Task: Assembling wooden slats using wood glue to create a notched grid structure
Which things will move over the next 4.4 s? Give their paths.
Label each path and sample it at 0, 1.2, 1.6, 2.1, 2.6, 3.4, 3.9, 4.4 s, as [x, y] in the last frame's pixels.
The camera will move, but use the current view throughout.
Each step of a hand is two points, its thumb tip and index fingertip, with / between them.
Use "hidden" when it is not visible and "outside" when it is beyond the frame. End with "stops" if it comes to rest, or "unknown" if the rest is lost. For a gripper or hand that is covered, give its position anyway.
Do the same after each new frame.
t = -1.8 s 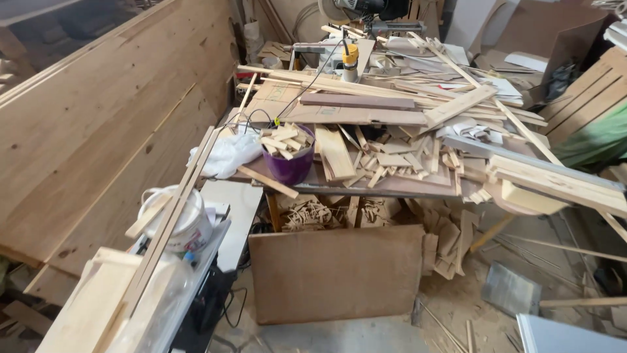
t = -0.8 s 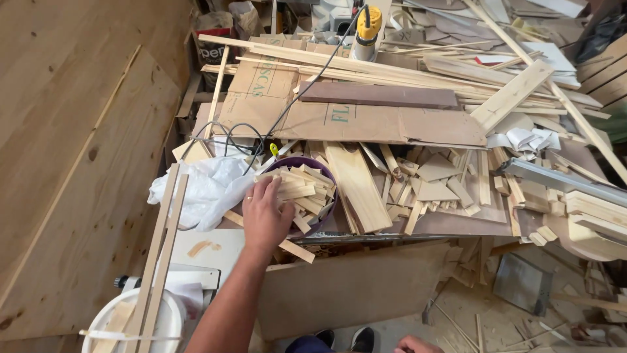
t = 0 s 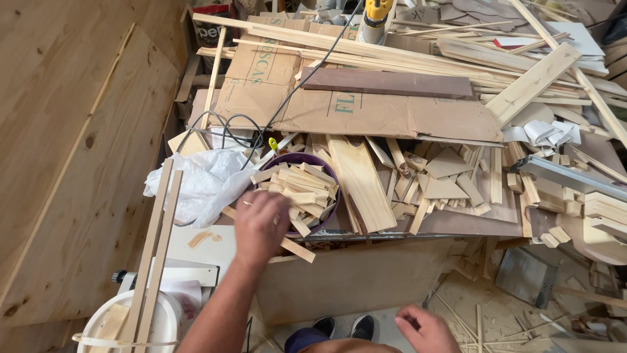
short wood offcut: hidden hidden hidden [227, 183] [240, 204] [262, 186] [261, 189] hidden
small thin wood strip: hidden [373, 313] [384, 292] [327, 207] [297, 180] hidden hidden hidden
left hand: [285, 203]/[292, 206] [298, 177]/[292, 169] [303, 207]/[295, 192] [221, 181]/[227, 178] [236, 211]/[245, 207] [264, 192]/[258, 182] [267, 193]/[261, 182] [283, 201]/[280, 192]
right hand: [397, 320]/[397, 321] [379, 322]/[372, 310] [389, 298]/[381, 287] [330, 214]/[333, 208] [298, 182]/[300, 176] [317, 206]/[318, 196] [329, 206]/[331, 198] [312, 214]/[311, 201]

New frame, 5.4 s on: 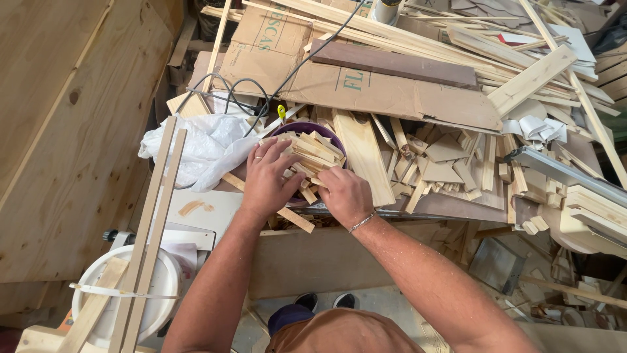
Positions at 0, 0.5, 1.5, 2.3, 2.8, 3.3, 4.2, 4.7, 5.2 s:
short wood offcut: hidden hidden hidden [334, 257] hidden hidden hidden hidden outside
small thin wood strip: hidden hidden hidden [380, 229] [455, 327] outside outside outside outside
small pale wood strip: hidden [315, 171] [322, 137] [355, 244] [424, 304] outside outside outside outside
left hand: [302, 177]/[298, 164] [309, 180]/[303, 168] [308, 249]/[306, 255] [350, 260]/[350, 256] [413, 299]/[417, 293] outside outside outside outside
right hand: [322, 181]/[323, 182] [322, 176]/[331, 163] [316, 141]/[317, 136] [364, 226]/[364, 234] [439, 322]/[428, 303] outside outside outside outside

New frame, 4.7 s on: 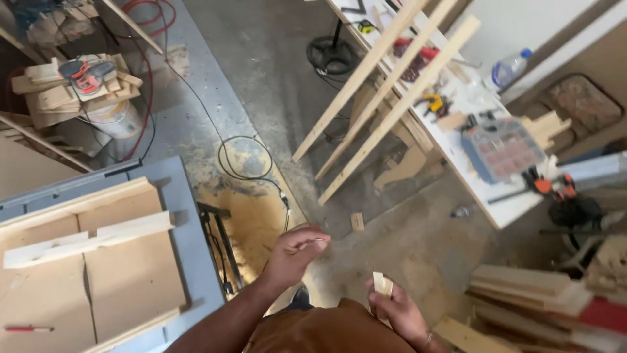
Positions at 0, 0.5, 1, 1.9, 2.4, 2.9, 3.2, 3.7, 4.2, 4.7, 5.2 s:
short wood offcut: hidden [316, 128] hidden hidden hidden hidden [51, 197] [63, 205] [65, 195] hidden hidden
small thin wood strip: [388, 288] [359, 151] hidden hidden hidden hidden [52, 288] [60, 266] [66, 215] [71, 203] [67, 203]
small pale wood strip: [378, 284] [349, 153] [242, 91] [70, 63] [2, 145] [15, 278] [46, 293] [50, 288] stops
left hand: [325, 244]/[330, 241] [325, 130]/[322, 129] [234, 70]/[234, 74] [50, 68]/[64, 70] [58, 152]/[68, 143] [72, 185]/[74, 176] [69, 199]/[65, 199] [81, 206]/[75, 206] [84, 201]/[80, 201] [70, 190]/[67, 187] [64, 188]/[62, 186]
right hand: [372, 295]/[367, 289] [349, 159]/[342, 161] [248, 96]/[252, 96] [71, 56]/[74, 65] [4, 135]/[6, 140] [14, 266]/[9, 274] [43, 282]/[41, 294] [52, 262]/[53, 268] [60, 209]/[71, 211] [71, 199]/[73, 190] [67, 199]/[69, 190]

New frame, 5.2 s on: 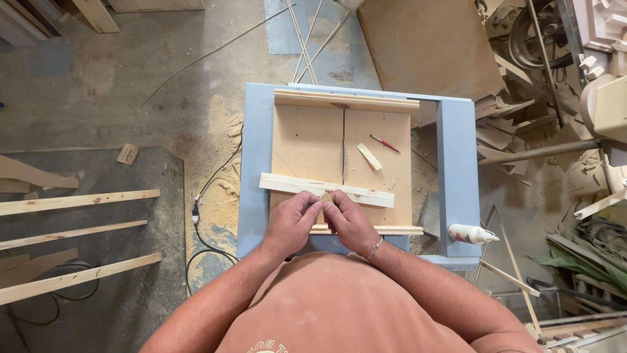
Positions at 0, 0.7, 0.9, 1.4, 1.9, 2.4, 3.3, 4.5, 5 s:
small thin wood strip: [327, 199] [336, 207] [339, 209] [347, 193] [350, 193] [353, 192] [364, 191] [398, 173] [403, 177]
left hand: [318, 204]/[321, 208] [331, 210]/[333, 219] [336, 212]/[336, 222] [341, 198]/[338, 204] [326, 168]/[320, 167] [353, 196]/[353, 197] [339, 193]/[341, 191] [326, 196]/[322, 197] [322, 200]/[323, 187]
right hand: [326, 202]/[325, 214] [338, 207]/[334, 224] [339, 209]/[335, 228] [347, 194]/[344, 208] [358, 187]/[355, 198] [353, 192]/[348, 210] [344, 194]/[344, 196] [388, 175]/[390, 177] [396, 179]/[396, 178]

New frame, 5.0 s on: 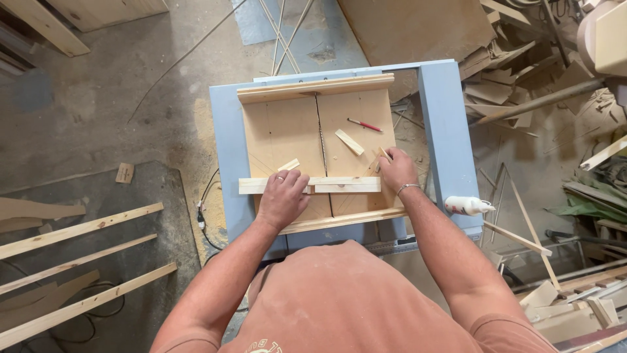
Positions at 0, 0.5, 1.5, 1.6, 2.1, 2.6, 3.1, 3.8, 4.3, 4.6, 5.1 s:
notched wooden slat: [311, 188] [307, 188] [325, 139] [333, 130] [348, 160] [315, 168] [312, 169] stops
left hand: [305, 194]/[303, 181] [298, 191]/[294, 191] [310, 199]/[306, 188] [310, 197]/[306, 188] [297, 195]/[292, 188] [300, 185]/[294, 175] [304, 184]/[297, 175] [302, 185]/[298, 178] [304, 185]/[298, 177] [309, 178]/[298, 184] [312, 181]/[300, 184]
right hand: [381, 159]/[381, 157] [332, 193]/[331, 175] [342, 156]/[346, 152] [353, 153]/[356, 149] [354, 172]/[347, 159] [323, 192]/[324, 174] [321, 195]/[323, 177] [320, 197]/[323, 179] [317, 198]/[322, 178] [321, 172]/[325, 170] [322, 170]/[322, 158]

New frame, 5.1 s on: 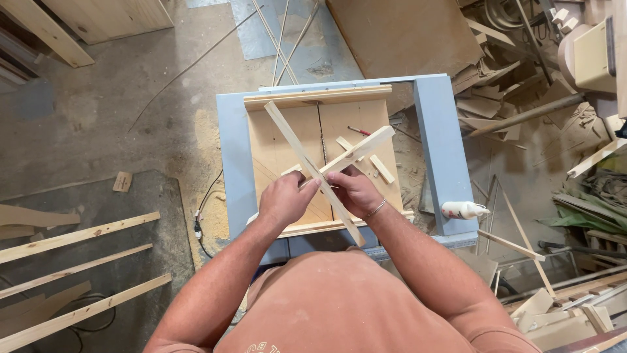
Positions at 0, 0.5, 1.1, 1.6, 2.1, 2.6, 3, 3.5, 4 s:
notched wooden slat: [317, 176] [317, 176] [319, 176] [318, 175] [311, 176] [314, 176] [315, 177] [315, 177] [326, 142]
notched wooden slat: [321, 174] [325, 174] [328, 174] [322, 171] [315, 171] [318, 172] [320, 173] [319, 176] [309, 189]
left hand: [319, 183]/[305, 188] [321, 184]/[305, 185] [323, 185]/[307, 184] [315, 180]/[309, 190] [306, 176]/[303, 191] [309, 179]/[307, 188] [314, 180]/[310, 187] [320, 194]/[309, 181] [298, 199]/[294, 195]
right hand: [326, 175]/[326, 164] [322, 181]/[318, 179] [328, 184]/[329, 185] [332, 178]/[321, 177] [323, 195]/[313, 180] [326, 196]/[316, 181] [328, 198]/[317, 183] [321, 201]/[325, 186] [332, 179]/[332, 172]

